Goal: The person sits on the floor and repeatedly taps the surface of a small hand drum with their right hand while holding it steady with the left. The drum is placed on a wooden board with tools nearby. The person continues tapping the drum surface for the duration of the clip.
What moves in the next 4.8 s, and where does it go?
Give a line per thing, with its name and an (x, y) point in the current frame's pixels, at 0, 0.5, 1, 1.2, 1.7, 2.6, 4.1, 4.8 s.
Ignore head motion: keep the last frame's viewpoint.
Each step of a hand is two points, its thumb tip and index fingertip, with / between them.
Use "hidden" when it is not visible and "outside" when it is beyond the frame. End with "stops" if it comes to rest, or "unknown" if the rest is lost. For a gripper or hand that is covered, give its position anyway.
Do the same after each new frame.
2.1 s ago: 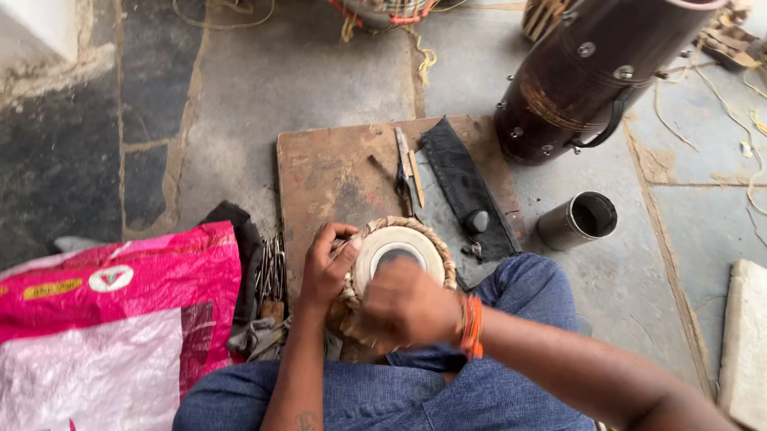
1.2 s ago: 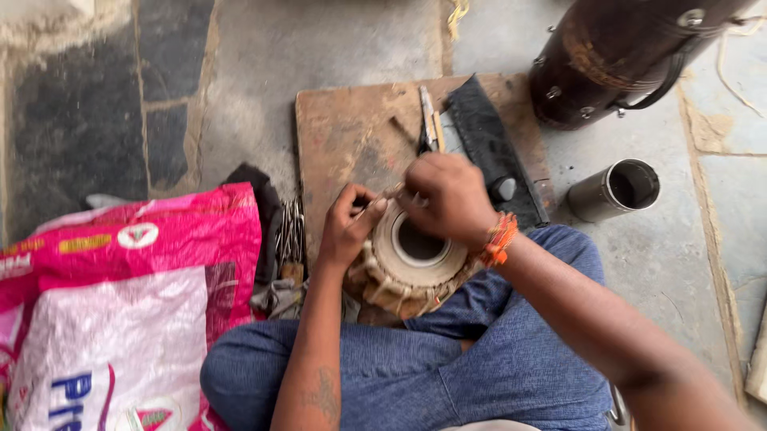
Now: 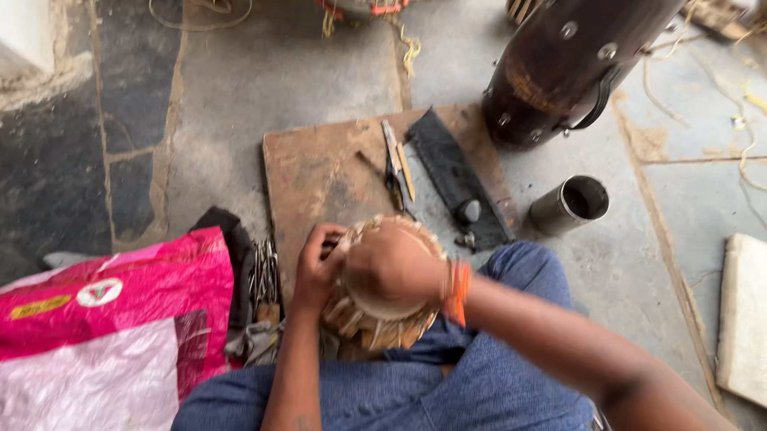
small laced hand drum (tabla): (386, 281) (390, 271) (386, 280) (394, 268) (390, 277) (387, 280) (393, 290) (384, 276)
left hand: (345, 244)/(343, 231) (348, 242)/(346, 233) (349, 238)/(347, 229) (353, 238)/(350, 228) (354, 237)/(351, 221) (348, 237)/(352, 222) (385, 268)/(356, 231) (367, 229)/(364, 218)
right hand: (369, 261)/(368, 248) (366, 311)/(361, 294) (362, 264)/(365, 249) (364, 302)/(374, 287) (366, 280)/(356, 250) (359, 282)/(361, 265) (364, 247)/(345, 208) (404, 240)/(405, 214)

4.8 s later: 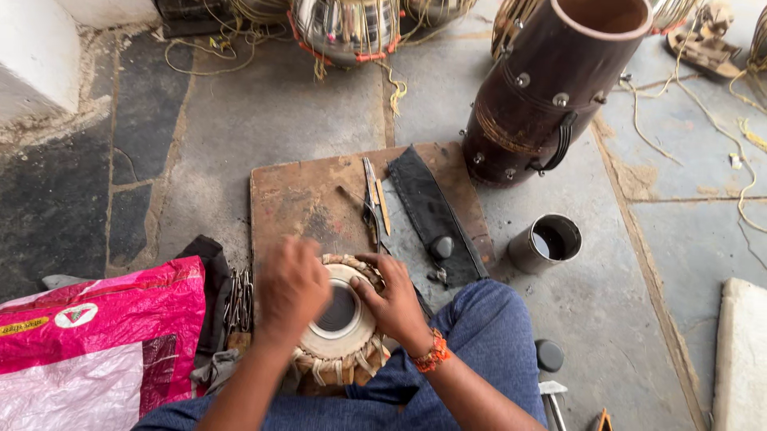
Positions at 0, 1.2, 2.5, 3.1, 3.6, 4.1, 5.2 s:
left hand: (324, 272)/(321, 262) (336, 278)/(332, 281) (357, 294)/(361, 291) (362, 294)/(361, 296) (357, 286)/(352, 296) (336, 270)/(332, 270) (346, 283)/(337, 266)

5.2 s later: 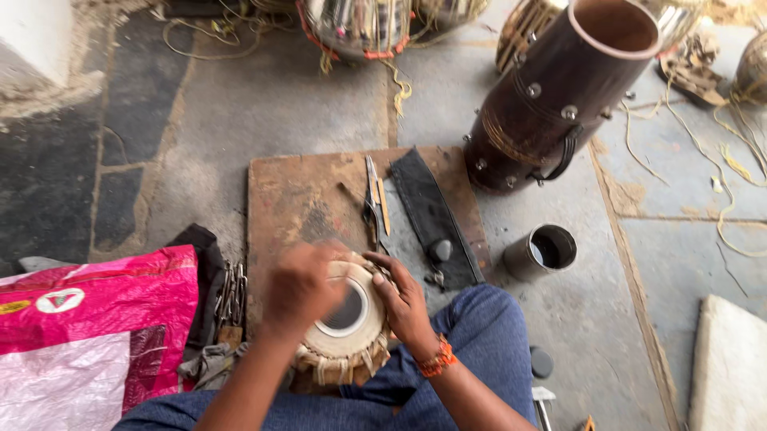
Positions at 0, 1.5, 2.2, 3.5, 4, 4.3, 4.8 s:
left hand: (351, 279)/(342, 262) (367, 269)/(351, 268) (361, 268)/(345, 258) (392, 307)/(379, 301) (370, 288)/(363, 279) (391, 310)/(372, 305) (355, 276)/(352, 275)

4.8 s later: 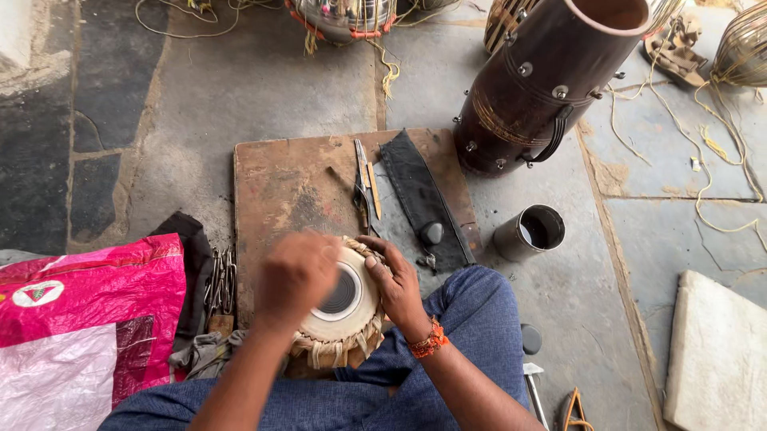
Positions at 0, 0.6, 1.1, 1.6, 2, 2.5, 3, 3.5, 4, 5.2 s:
left hand: (349, 261)/(346, 260) (346, 257)/(332, 268) (349, 257)/(340, 270) (356, 263)/(343, 251) (371, 271)/(359, 278) (365, 282)/(357, 279) (331, 248)/(324, 256) (357, 266)/(345, 267) (386, 306)/(378, 295) (381, 291)/(362, 278)

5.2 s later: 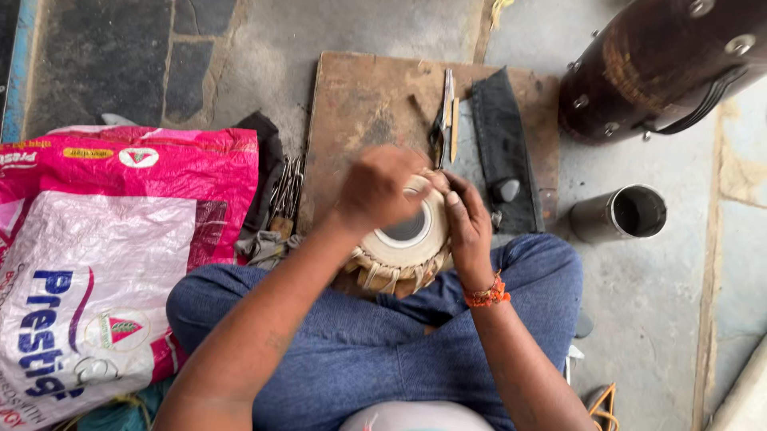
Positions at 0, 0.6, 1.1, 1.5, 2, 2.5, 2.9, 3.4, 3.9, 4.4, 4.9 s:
small laced hand drum (tabla): (399, 232) (396, 220) (397, 234) (396, 233) (389, 223) (394, 226) (392, 229) (405, 238) (408, 236) (414, 230) (409, 237)
left hand: (453, 231)/(436, 213) (463, 262)/(454, 251) (445, 192)/(434, 192) (446, 189)/(436, 185) (451, 204)/(443, 201) (447, 186)/(449, 181) (424, 158)/(426, 128) (397, 169)/(407, 166) (389, 168)/(395, 177) (387, 167)/(394, 171) (388, 167)/(391, 170)
right hand: (452, 194)/(444, 175) (454, 194)/(441, 176) (459, 198)/(443, 179) (455, 197)/(443, 180) (453, 196)/(440, 180) (452, 198)/(446, 181) (401, 217)/(417, 198) (394, 201)/(394, 195) (380, 240)/(380, 221) (375, 258)/(388, 250) (399, 210)/(411, 204)

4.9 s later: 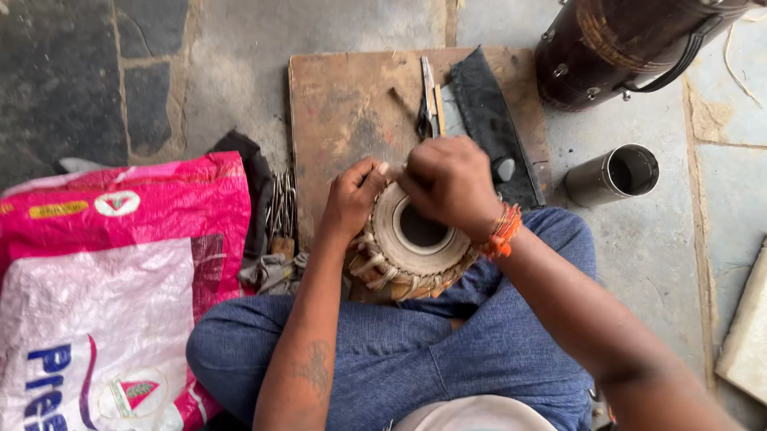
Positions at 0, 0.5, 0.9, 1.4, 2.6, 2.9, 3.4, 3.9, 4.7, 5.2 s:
left hand: (382, 168)/(384, 170) (382, 169)/(382, 175) (382, 169)/(383, 176) (381, 170)/(382, 176) (380, 172)/(381, 174) (378, 170)/(360, 176) (390, 187)/(402, 168) (394, 188)/(394, 168) (391, 187)/(399, 163) (391, 190)/(375, 178)
right hand: (402, 210)/(414, 202) (394, 246)/(399, 233) (388, 270)/(400, 249) (397, 206)/(419, 202) (383, 225)/(393, 208) (386, 211)/(401, 197) (385, 264)/(384, 244) (395, 275)/(394, 257) (402, 240)/(401, 218) (403, 237)/(399, 221)

